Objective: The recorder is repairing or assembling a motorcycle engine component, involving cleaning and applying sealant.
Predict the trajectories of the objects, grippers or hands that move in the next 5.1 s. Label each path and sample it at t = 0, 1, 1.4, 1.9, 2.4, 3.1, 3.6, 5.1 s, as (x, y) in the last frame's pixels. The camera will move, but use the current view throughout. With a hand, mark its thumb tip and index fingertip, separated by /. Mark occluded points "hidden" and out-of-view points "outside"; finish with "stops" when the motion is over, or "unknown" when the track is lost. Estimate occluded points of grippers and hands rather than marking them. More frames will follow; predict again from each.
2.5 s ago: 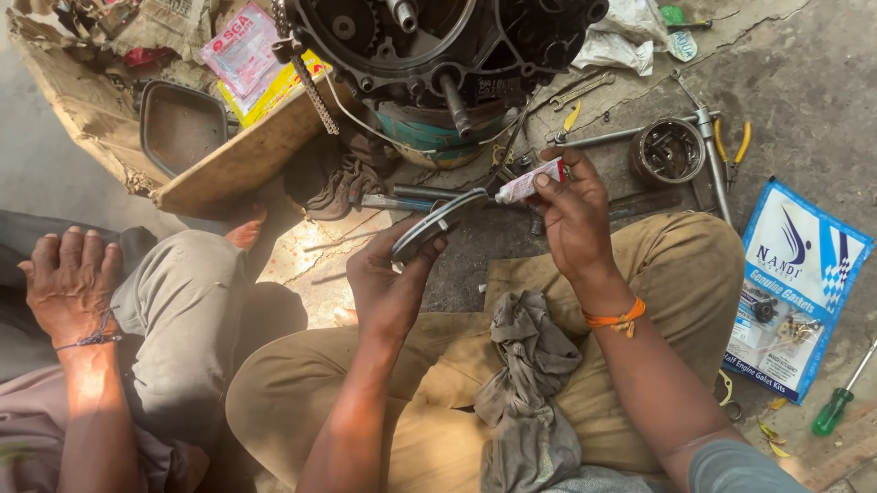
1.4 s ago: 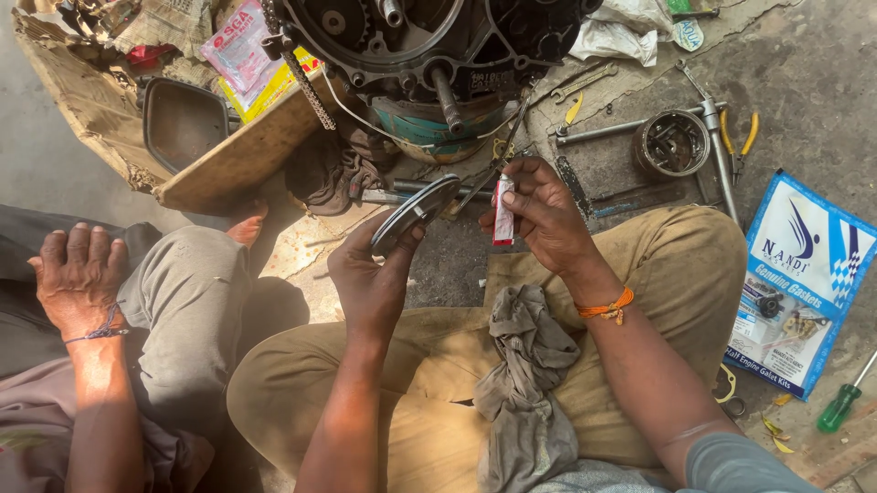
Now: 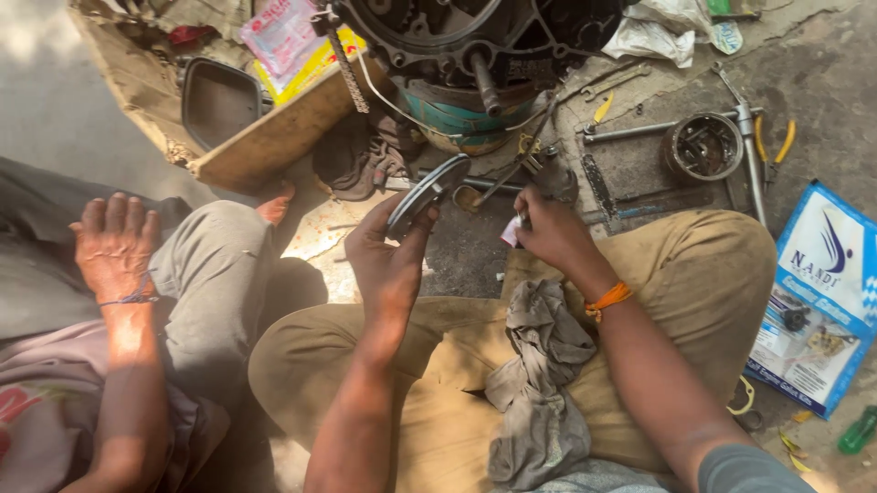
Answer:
round metal cover plate: (429, 196) (464, 211) (468, 211) (465, 216) (462, 221) (468, 221) stops
left hand: (433, 211)/(422, 191) (458, 228)/(457, 207) (464, 225)/(461, 206) (469, 227)/(462, 205) (472, 227)/(451, 209) (476, 228)/(462, 207) (479, 232)/(466, 214) (480, 232)/(475, 219)
right hand: (518, 230)/(524, 204) (510, 215)/(505, 169) (505, 220)/(499, 170) (500, 225)/(492, 178) (523, 211)/(495, 179) (534, 207)/(497, 176) (505, 217)/(481, 193) (505, 234)/(475, 197)

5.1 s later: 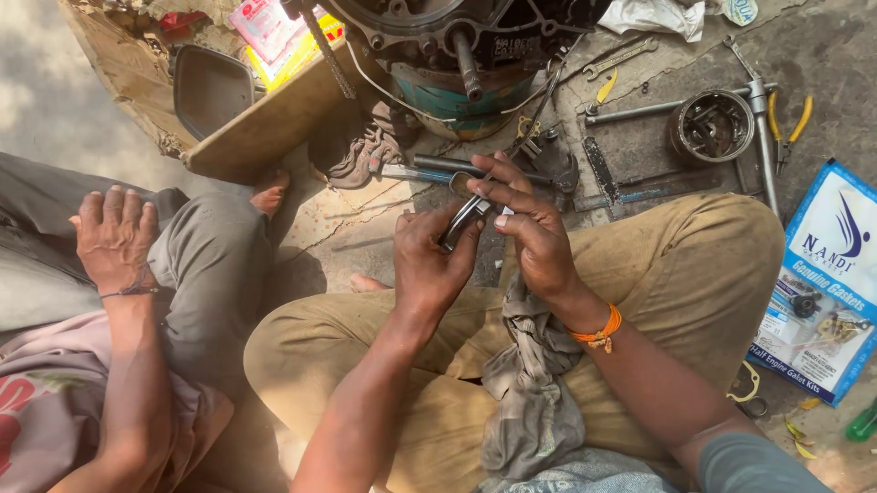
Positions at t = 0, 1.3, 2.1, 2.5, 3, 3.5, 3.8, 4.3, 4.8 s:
round metal cover plate: (469, 218) (463, 216) (484, 214) (468, 207) (470, 204) (451, 202) (460, 198) (458, 205) (450, 203)
left hand: (477, 223)/(472, 209) (472, 221)/(467, 206) (478, 250)/(469, 205) (472, 223)/(463, 200) (459, 221)/(462, 197) (457, 213)/(448, 189) (456, 215)/(450, 194) (455, 219)/(453, 194) (449, 218)/(448, 192)
right hand: (503, 225)/(471, 187) (493, 236)/(467, 171) (519, 194)/(523, 144) (512, 199)/(525, 130) (477, 231)/(488, 153) (491, 219)/(471, 170) (514, 207)/(504, 156) (484, 226)/(479, 166) (476, 237)/(444, 200)

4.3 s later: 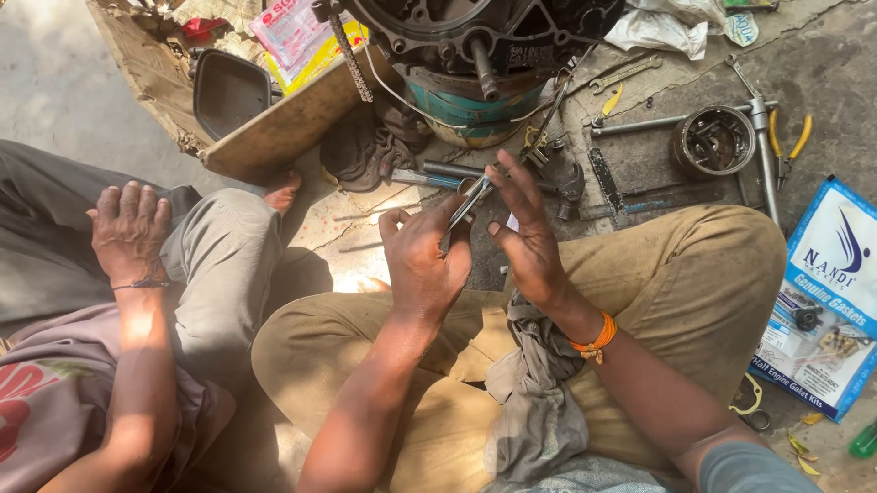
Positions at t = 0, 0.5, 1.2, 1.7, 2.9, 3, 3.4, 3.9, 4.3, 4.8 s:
round metal cover plate: (467, 210) (460, 208) (484, 224) (488, 206) (474, 213) (473, 217) (469, 216) (469, 208) (469, 212) (461, 211)
left hand: (464, 223)/(462, 198) (458, 222)/(458, 197) (487, 239)/(481, 206) (483, 228)/(481, 202) (480, 225)/(473, 210) (479, 226)/(475, 210) (475, 229)/(472, 208) (472, 223)/(468, 203) (474, 227)/(469, 205) (465, 226)/(463, 206)
right hand: (492, 231)/(488, 172) (483, 242)/(453, 205) (516, 219)/(531, 139) (531, 200)/(530, 148) (509, 220)/(490, 170) (507, 223)/(484, 175) (487, 227)/(475, 175) (524, 198)/(510, 165) (498, 221)/(489, 174) (492, 227)/(459, 206)

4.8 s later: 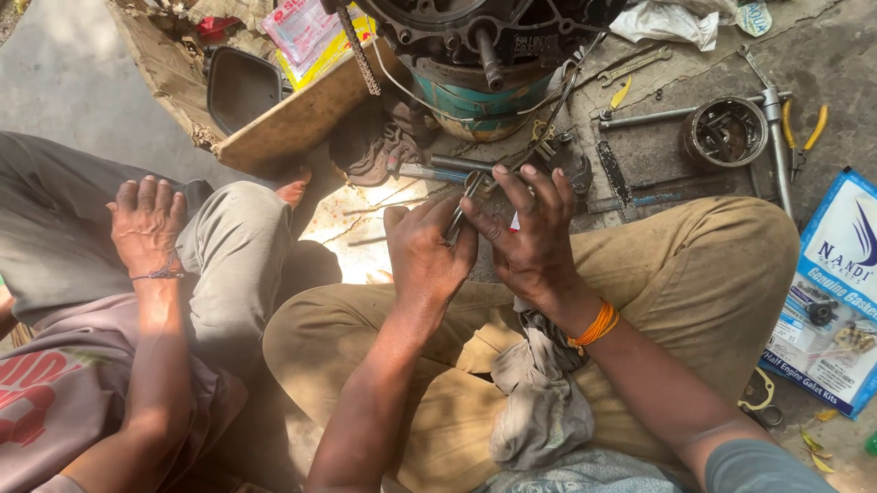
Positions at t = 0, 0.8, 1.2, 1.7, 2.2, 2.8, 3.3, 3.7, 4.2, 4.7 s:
round metal cover plate: (465, 205) (485, 205) (481, 199) (475, 201) (473, 201) (464, 193) (465, 188) (476, 187) (477, 193) (468, 184)
left hand: (468, 220)/(466, 199) (486, 228)/(482, 207) (480, 214)/(479, 196) (478, 213)/(476, 195) (472, 210)/(474, 189) (469, 205)/(466, 179) (461, 207)/(463, 184) (466, 210)/(468, 190) (473, 214)/(474, 195) (462, 209)/(459, 179)
right hand: (496, 221)/(462, 200) (523, 190)/(552, 124) (522, 194)/(516, 162) (511, 204)/(506, 169) (503, 233)/(472, 196) (504, 218)/(486, 181) (499, 220)/(477, 189) (503, 210)/(511, 157) (492, 214)/(505, 149) (485, 238)/(457, 208)

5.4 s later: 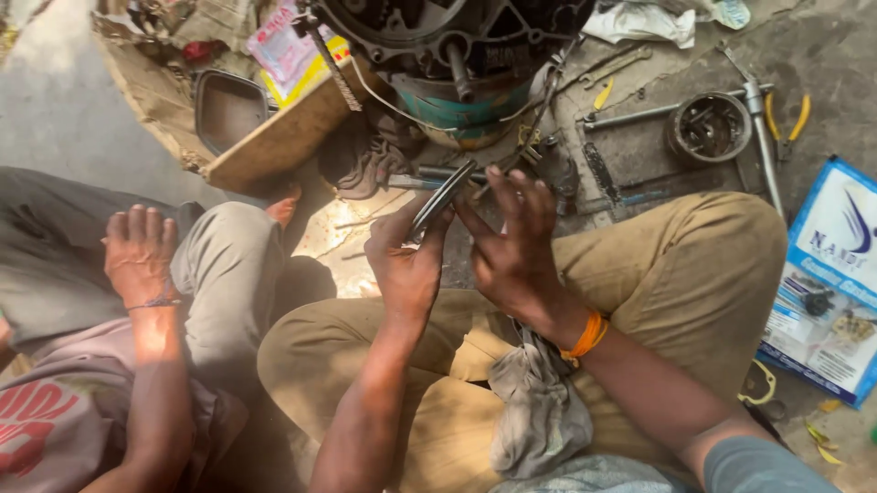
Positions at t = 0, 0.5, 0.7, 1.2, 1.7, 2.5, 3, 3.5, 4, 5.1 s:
round metal cover plate: (441, 201) (436, 193) (442, 194) (427, 186) (239, 212) (449, 205) (433, 202) (422, 200) (447, 216) (476, 250)
grey cloth rag: (539, 398) (539, 398) (539, 398) (539, 398) (501, 402) (545, 358) (532, 373) (521, 387) (510, 399) (532, 375)
left hand: (448, 215)/(437, 193) (423, 196)/(425, 181) (422, 196)/(434, 182) (410, 189)/(412, 176) (247, 219)/(222, 228) (447, 232)/(432, 207) unknown
right hand: (483, 237)/(467, 193) (514, 191)/(488, 204) (511, 199)/(482, 211) (501, 250)/(498, 228) (522, 292)/(536, 294) (530, 349)/(515, 337) unknown

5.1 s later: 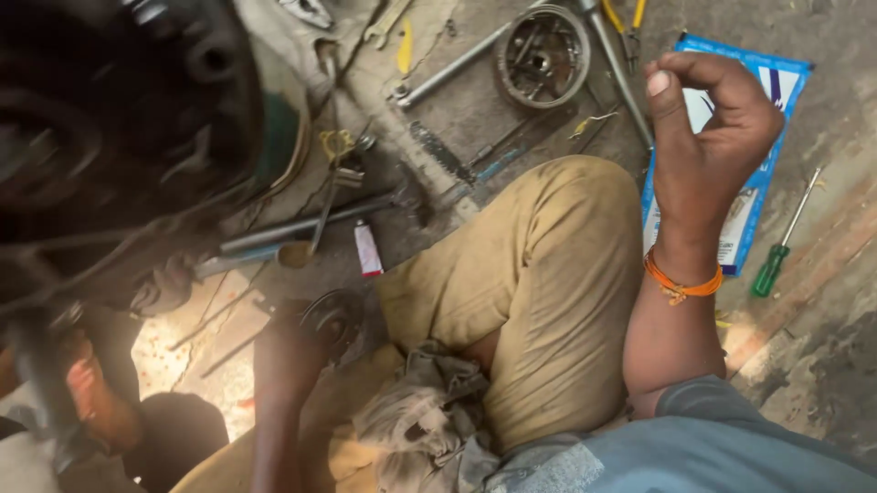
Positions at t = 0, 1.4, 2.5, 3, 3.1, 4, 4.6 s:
round metal cover plate: (329, 326) (360, 314) (389, 283) stops
red and white sealant tube: (367, 251) (367, 251) (382, 261) (394, 260) (403, 254) outside outside
left hand: (333, 322)/(315, 311) (333, 315)/(305, 290) (265, 333)/(277, 303) (225, 351)/(242, 325) (219, 352)/(238, 328) (270, 337)/(281, 313) (255, 355)/(269, 330)
right hand: (651, 75)/(657, 70) (441, 31)/(452, 27) (347, 283)/(334, 280) (380, 295)/(367, 291) (372, 321)/(363, 306) outside outside

